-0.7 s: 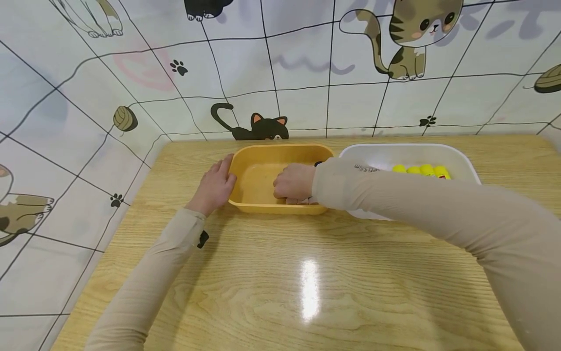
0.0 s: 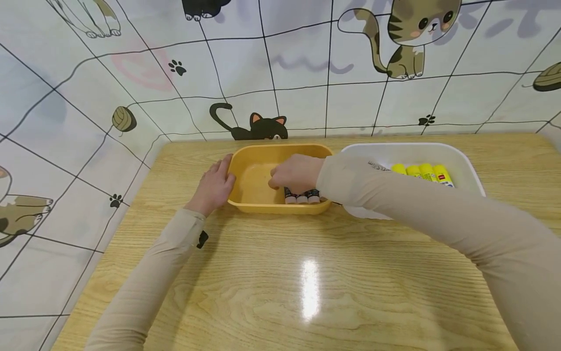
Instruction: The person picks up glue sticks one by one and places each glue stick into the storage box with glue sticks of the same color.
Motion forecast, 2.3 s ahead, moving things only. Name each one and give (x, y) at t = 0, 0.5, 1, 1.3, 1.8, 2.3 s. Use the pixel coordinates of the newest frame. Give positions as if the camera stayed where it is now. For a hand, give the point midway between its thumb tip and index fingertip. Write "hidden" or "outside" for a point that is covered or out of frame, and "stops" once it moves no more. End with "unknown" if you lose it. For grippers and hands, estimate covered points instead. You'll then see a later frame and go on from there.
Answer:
right hand: (288, 188) (287, 177) (297, 173) (308, 171) (342, 160) (374, 160)

